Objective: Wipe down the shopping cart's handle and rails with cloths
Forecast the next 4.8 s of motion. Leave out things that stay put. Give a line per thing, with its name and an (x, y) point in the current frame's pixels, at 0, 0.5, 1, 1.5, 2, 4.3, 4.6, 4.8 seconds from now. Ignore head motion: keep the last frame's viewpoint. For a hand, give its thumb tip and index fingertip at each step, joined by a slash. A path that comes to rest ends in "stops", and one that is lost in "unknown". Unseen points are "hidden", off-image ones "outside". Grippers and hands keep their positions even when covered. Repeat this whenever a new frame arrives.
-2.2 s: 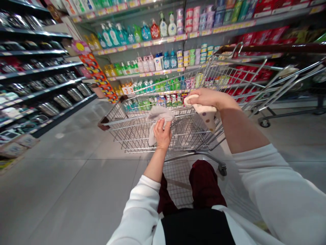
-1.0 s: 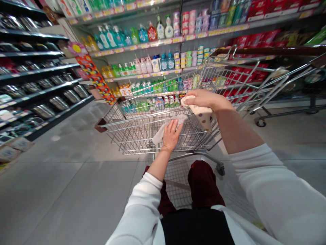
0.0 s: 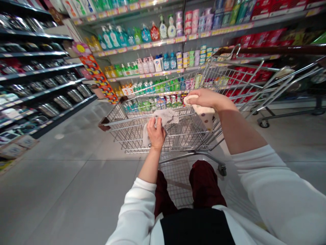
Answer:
light grey cloth: (160, 120) (166, 133) (145, 111) (153, 121) (161, 135) hidden (127, 137) (127, 113)
left hand: (160, 127)/(159, 119) (161, 140)/(162, 131) (145, 116)/(139, 106) (156, 130)/(153, 123) (156, 144)/(158, 140) unknown

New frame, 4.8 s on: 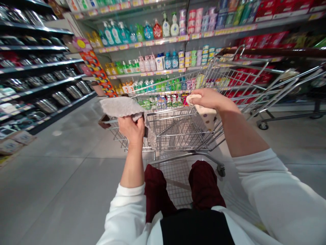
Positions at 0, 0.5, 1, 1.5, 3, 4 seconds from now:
light grey cloth: (127, 110) (151, 117) (160, 142) (156, 136) (155, 121) (167, 132)
left hand: (136, 117)/(133, 114) (156, 117)/(152, 110) (158, 143)/(155, 137) (147, 122)/(144, 119) (161, 122)/(155, 116) (172, 132)/(171, 129)

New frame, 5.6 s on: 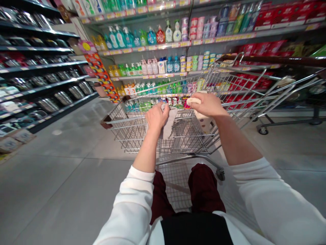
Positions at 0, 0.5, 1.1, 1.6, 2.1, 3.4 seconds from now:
cream polka-dot cloth: (202, 117) (191, 129) (180, 140) (183, 116) (178, 150) (189, 133)

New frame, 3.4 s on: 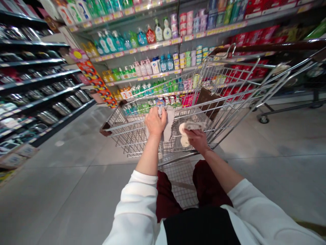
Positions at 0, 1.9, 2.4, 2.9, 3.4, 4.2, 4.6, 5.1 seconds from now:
cream polka-dot cloth: (190, 131) (202, 138) (228, 95) (210, 130) (226, 113) (231, 107) (234, 104) (217, 132)
right hand: (190, 134)/(183, 130) (197, 143)/(189, 135) (207, 102)/(211, 90) (201, 134)/(196, 127) (214, 120)/(211, 112) unknown

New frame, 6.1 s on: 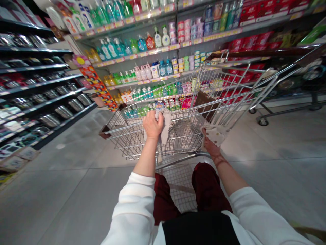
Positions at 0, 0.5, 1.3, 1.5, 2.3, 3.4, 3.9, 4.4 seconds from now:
cream polka-dot cloth: (215, 135) (225, 119) (220, 126) (218, 123) (206, 133) hidden (185, 116) hidden
right hand: (206, 137)/(202, 130) (229, 106)/(233, 99) (215, 129)/(219, 122) (218, 122)/(224, 114) (199, 139)/(194, 132) unknown

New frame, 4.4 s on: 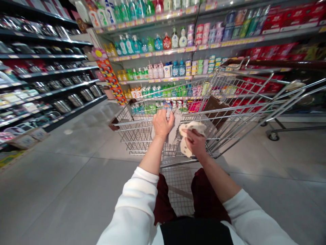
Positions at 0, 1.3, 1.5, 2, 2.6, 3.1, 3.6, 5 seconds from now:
light grey cloth: (173, 125) (177, 146) (174, 118) (171, 121) (169, 138) (167, 124) (166, 144) (157, 134)
left hand: (171, 112)/(169, 115) (183, 144)/(189, 139) (173, 121)/(176, 112) (179, 120)/(179, 113) (174, 142)/(177, 139) (170, 119)/(168, 113) (167, 147)/(169, 141) (154, 136)/(153, 130)

